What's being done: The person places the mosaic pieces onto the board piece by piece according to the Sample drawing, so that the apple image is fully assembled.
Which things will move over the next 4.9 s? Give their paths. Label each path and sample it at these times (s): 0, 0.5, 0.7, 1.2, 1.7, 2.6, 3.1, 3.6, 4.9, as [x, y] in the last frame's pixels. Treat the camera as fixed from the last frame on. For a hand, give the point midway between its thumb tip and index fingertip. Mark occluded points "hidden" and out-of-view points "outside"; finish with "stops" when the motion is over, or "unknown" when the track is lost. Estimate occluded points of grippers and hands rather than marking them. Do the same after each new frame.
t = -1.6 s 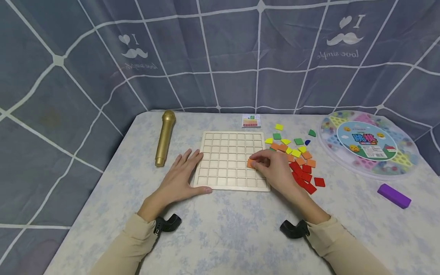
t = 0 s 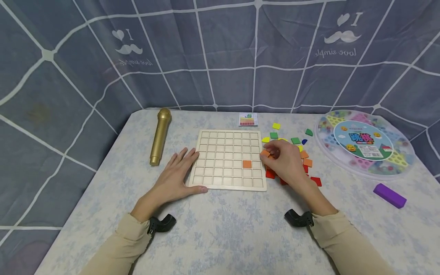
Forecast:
orange square tile: [266, 154] [255, 157] [252, 157] [246, 156] stops
orange square tile: [279, 147] [279, 147] [279, 147] [279, 147] [279, 147] [279, 146] [248, 160] [239, 164] [237, 164]
right hand: [261, 153] [252, 159] [250, 158] [246, 158] [259, 149] [273, 143] [245, 164] [237, 167] [269, 149]

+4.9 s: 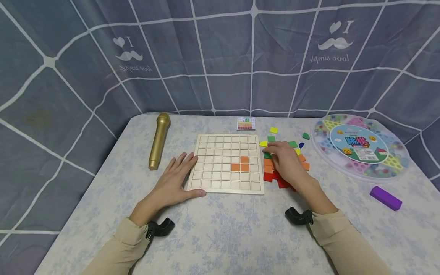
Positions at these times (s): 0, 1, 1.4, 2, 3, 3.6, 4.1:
orange square tile: hidden [272, 153] [271, 149] [236, 156] stops
orange square tile: hidden hidden hidden hidden [275, 161] [277, 162] [264, 155]
right hand: [266, 152] [268, 153] [266, 148] [233, 153] [268, 160] [274, 165] [260, 155]

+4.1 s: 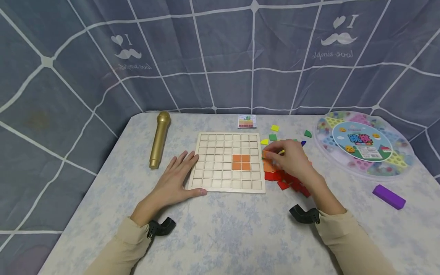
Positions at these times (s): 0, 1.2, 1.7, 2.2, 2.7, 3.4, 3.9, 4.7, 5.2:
orange square tile: [266, 154] [228, 158] stops
green quarter-circle tile: [265, 155] [265, 155] [265, 155] [265, 154] [263, 146] [238, 143] stops
right hand: [262, 154] [229, 153] [262, 152] [262, 156] [260, 147] [238, 140] [233, 143] [267, 132] [270, 137]

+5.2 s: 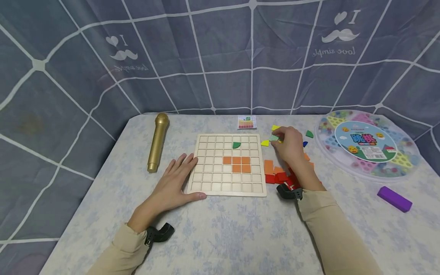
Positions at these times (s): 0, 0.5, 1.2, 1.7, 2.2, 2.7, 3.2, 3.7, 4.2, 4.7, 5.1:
green square tile: [274, 138] [261, 137] [235, 141] [227, 145] stops
green square tile: [296, 143] [296, 143] [296, 143] [296, 143] [296, 143] [295, 143] [294, 143] [289, 141] [259, 136] [237, 137] [236, 140]
right hand: [271, 138] [259, 133] [233, 138] [226, 142] [242, 138] [284, 138] [291, 142] [285, 142] [257, 132] [235, 134] [233, 138]

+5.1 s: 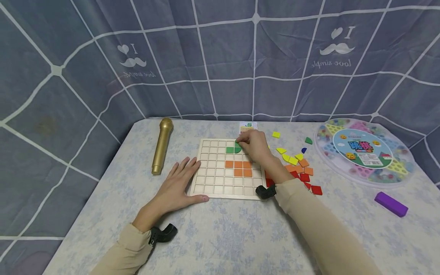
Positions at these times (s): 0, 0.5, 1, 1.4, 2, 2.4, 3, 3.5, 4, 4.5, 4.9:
green quarter-circle tile: [309, 141] [309, 141] [309, 141] [309, 141] hidden hidden [309, 134] [299, 137] [289, 139] [279, 141] [268, 132]
right hand: [235, 142] [238, 145] [262, 136] [283, 136] [287, 137] [286, 136] [283, 133] [289, 135] [283, 139] [276, 142] [264, 132]

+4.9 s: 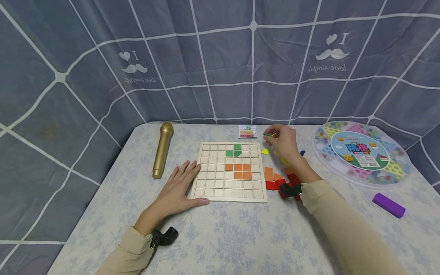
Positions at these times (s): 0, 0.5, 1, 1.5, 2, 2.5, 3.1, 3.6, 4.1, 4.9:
green quarter-circle tile: [267, 134] [236, 142] [230, 147] stops
yellow square tile: [275, 137] [275, 137] [275, 137] [275, 137] [275, 137] [275, 139] [274, 140] [259, 144] [239, 158] [238, 160]
right hand: [263, 135] [234, 138] [226, 143] [238, 144] [239, 146] [264, 136] [273, 141] [258, 142] [238, 155] [258, 148]

